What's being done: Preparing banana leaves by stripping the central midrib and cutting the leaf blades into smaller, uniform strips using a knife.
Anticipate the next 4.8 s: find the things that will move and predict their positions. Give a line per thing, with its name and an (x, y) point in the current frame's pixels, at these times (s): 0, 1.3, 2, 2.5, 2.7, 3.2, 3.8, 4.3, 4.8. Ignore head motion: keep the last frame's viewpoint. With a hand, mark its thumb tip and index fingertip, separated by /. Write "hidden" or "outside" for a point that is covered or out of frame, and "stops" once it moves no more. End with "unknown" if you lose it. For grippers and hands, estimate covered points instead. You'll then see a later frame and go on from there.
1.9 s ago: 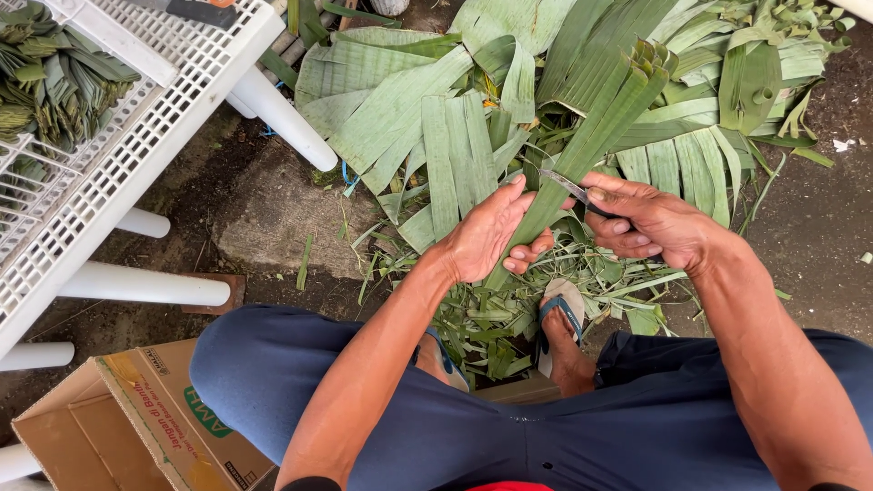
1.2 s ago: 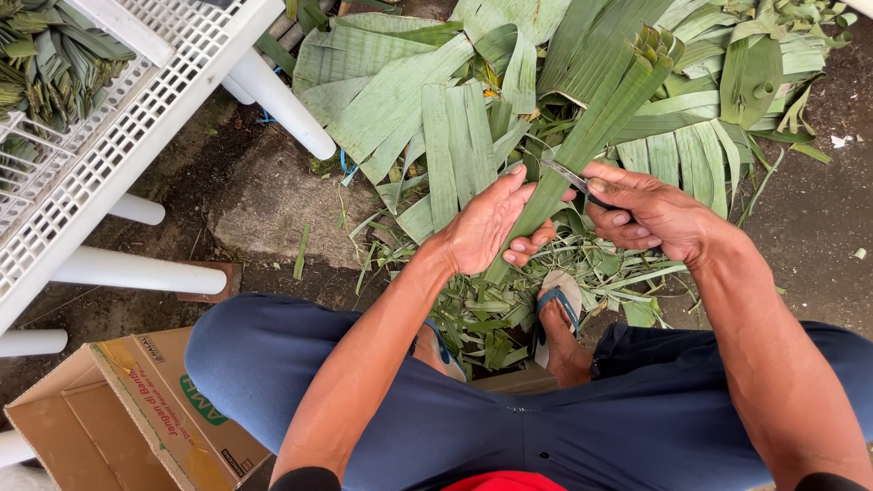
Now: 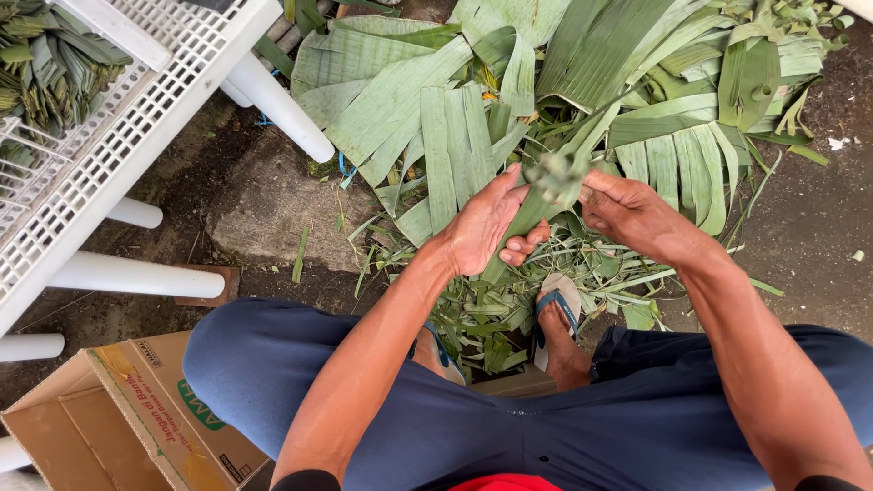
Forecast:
small black-handled knife: (584, 195) (537, 195) (668, 141) (530, 215) (530, 214) (542, 202) (671, 149) (664, 151) (608, 144)
bundle of banana leaf strips: (535, 205) (523, 245) (492, 213) (496, 200) (498, 197) (512, 186) (652, 107) (641, 121) (575, 118)
thin stack of banana leaf strips: hidden hidden hidden hidden hidden (470, 165) (351, 189) outside hidden
left hand: (514, 164)/(564, 194) (552, 226)/(558, 218) (492, 184)/(507, 176) (486, 174)/(493, 163) (482, 174)/(490, 160) (418, 171)/(478, 162) (346, 165)/(364, 155) outside unknown
right hand: (587, 202)/(562, 168) (566, 225)/(554, 173) (641, 160)/(634, 153) (499, 244)/(521, 226) (499, 235)/(519, 211) (512, 220)/(514, 216) (641, 146)/(646, 148) (634, 150)/(633, 155) (572, 150)/(574, 148)

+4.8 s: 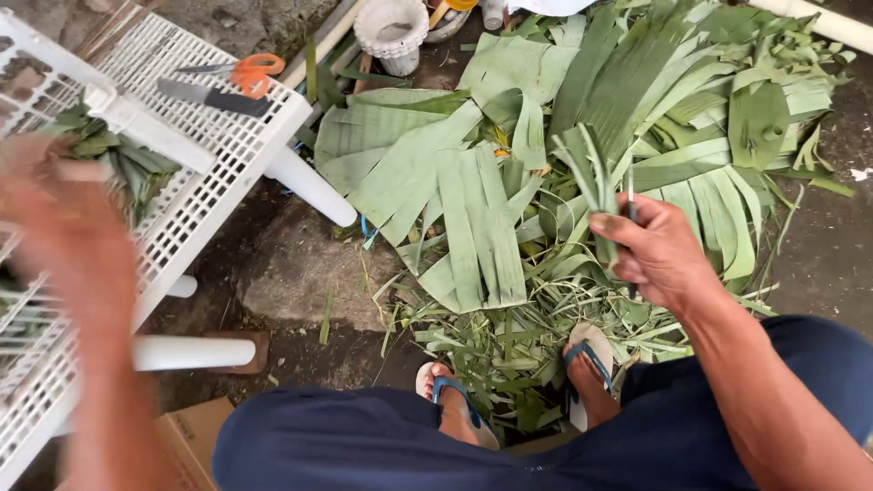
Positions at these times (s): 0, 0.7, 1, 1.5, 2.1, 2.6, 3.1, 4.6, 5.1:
small black-handled knife: (630, 215) (594, 250) (652, 272) (653, 267) (608, 278) (623, 267) (615, 269) (591, 289) (593, 284)
bundle of banana leaf strips: (595, 191) (530, 238) (570, 274) (588, 238) (539, 252) (559, 248) (548, 250) (544, 280) (538, 276)
right hand: (595, 222)/(596, 219) (561, 281)/(571, 274) (633, 243)/(597, 276) (607, 289)/(597, 281) (563, 301)/(568, 295) (576, 287)/(579, 280) (571, 285)/(579, 286) (558, 296)/(560, 307) (561, 290)/(564, 305)

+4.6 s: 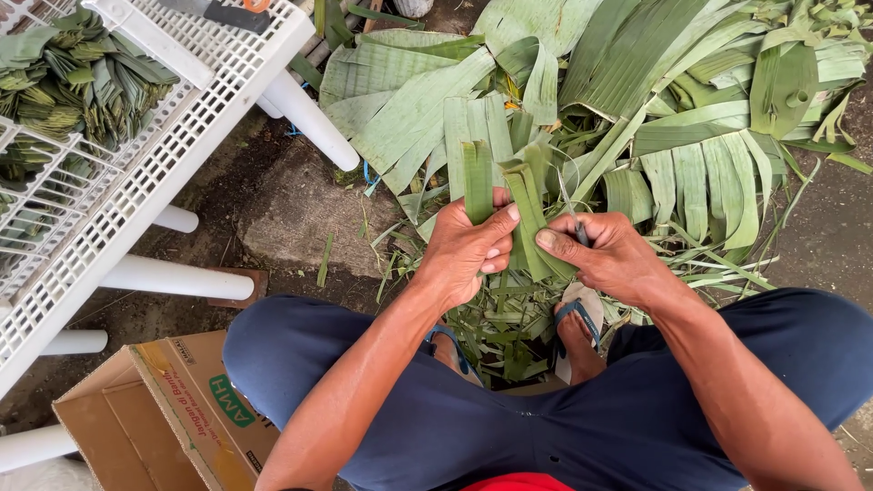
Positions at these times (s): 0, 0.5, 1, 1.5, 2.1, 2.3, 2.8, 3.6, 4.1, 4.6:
small black-handled knife: (578, 229) (582, 225) (595, 214) (600, 207) (674, 165) (666, 177) (607, 208) (597, 207) (596, 200) (579, 208)
bundle of banana leaf strips: (532, 218) (527, 214) (535, 198) (544, 203) (614, 162) (615, 167) (554, 190) (545, 186) (546, 181) (535, 200)
left hand: (518, 207)/(514, 211) (510, 202)/(508, 210) (507, 201)/(506, 202) (528, 216)/(518, 216) (511, 269)/(504, 270) (505, 254)/(500, 266) (532, 230)/(531, 221) (522, 222)/(521, 217) (519, 226)/(521, 216) (511, 214)/(510, 242)
right hand: (545, 236)/(546, 247) (549, 230)/(551, 246) (557, 216)/(552, 226) (558, 210)/(558, 215) (626, 162)/(627, 171) (615, 176)/(618, 189) (564, 204)/(567, 212) (554, 202)/(556, 199) (564, 188)/(567, 191) (544, 208)/(550, 207)

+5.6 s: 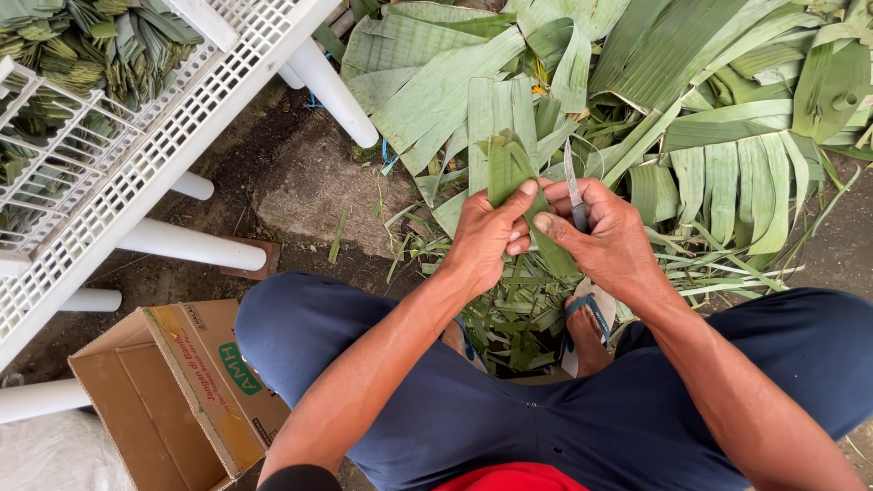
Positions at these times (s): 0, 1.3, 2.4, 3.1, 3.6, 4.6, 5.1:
small black-handled knife: (577, 207) (610, 199) (574, 204) (553, 230) (556, 217) (579, 209) (563, 217)
bundle of banana leaf strips: (518, 194) (481, 176) (515, 175) (450, 166) (489, 172) (511, 160) (492, 175)
left hand: (535, 183)/(545, 188) (491, 163)/(501, 155) (468, 145)/(533, 145) (445, 129)/(468, 150) (514, 161)/(519, 185) (473, 141)/(517, 141) (478, 137)/(499, 126)
right hand: (539, 216)/(548, 195) (572, 200)/(579, 198) (536, 207)/(544, 218) (533, 219)/(527, 222) (542, 203)/(533, 205) (542, 211)/(565, 206) (527, 232)/(549, 222)

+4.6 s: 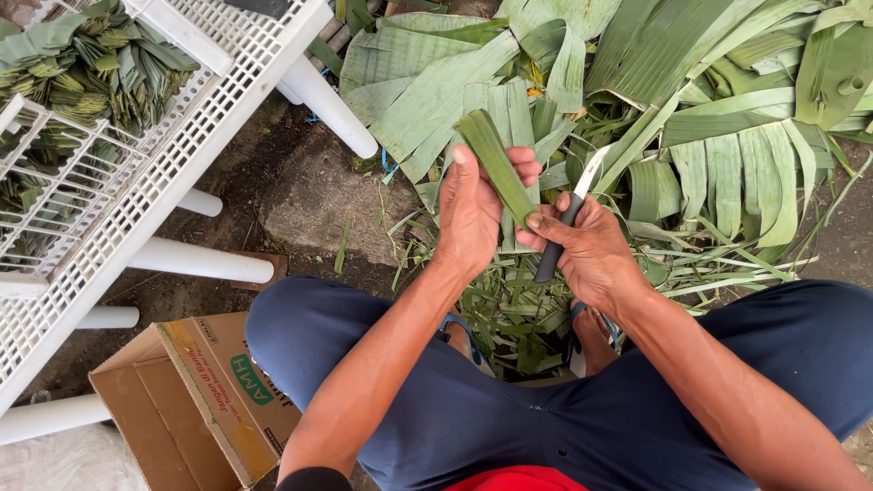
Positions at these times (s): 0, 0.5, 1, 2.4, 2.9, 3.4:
small black-handled knife: (570, 213) (554, 221) (552, 217) (613, 230) (592, 249) (594, 249)
bundle of banana leaf strips: (498, 168) (480, 184) (478, 181) hidden hidden hidden
left hand: (457, 152)/(502, 150) (463, 148)/(483, 135) (462, 150)/(482, 139) outside unknown
right hand: (533, 217)/(556, 211) (518, 238)/(540, 227) (509, 251)/(539, 234) (598, 212)/(589, 221) (594, 242)/(572, 252) (595, 242)/(569, 237)

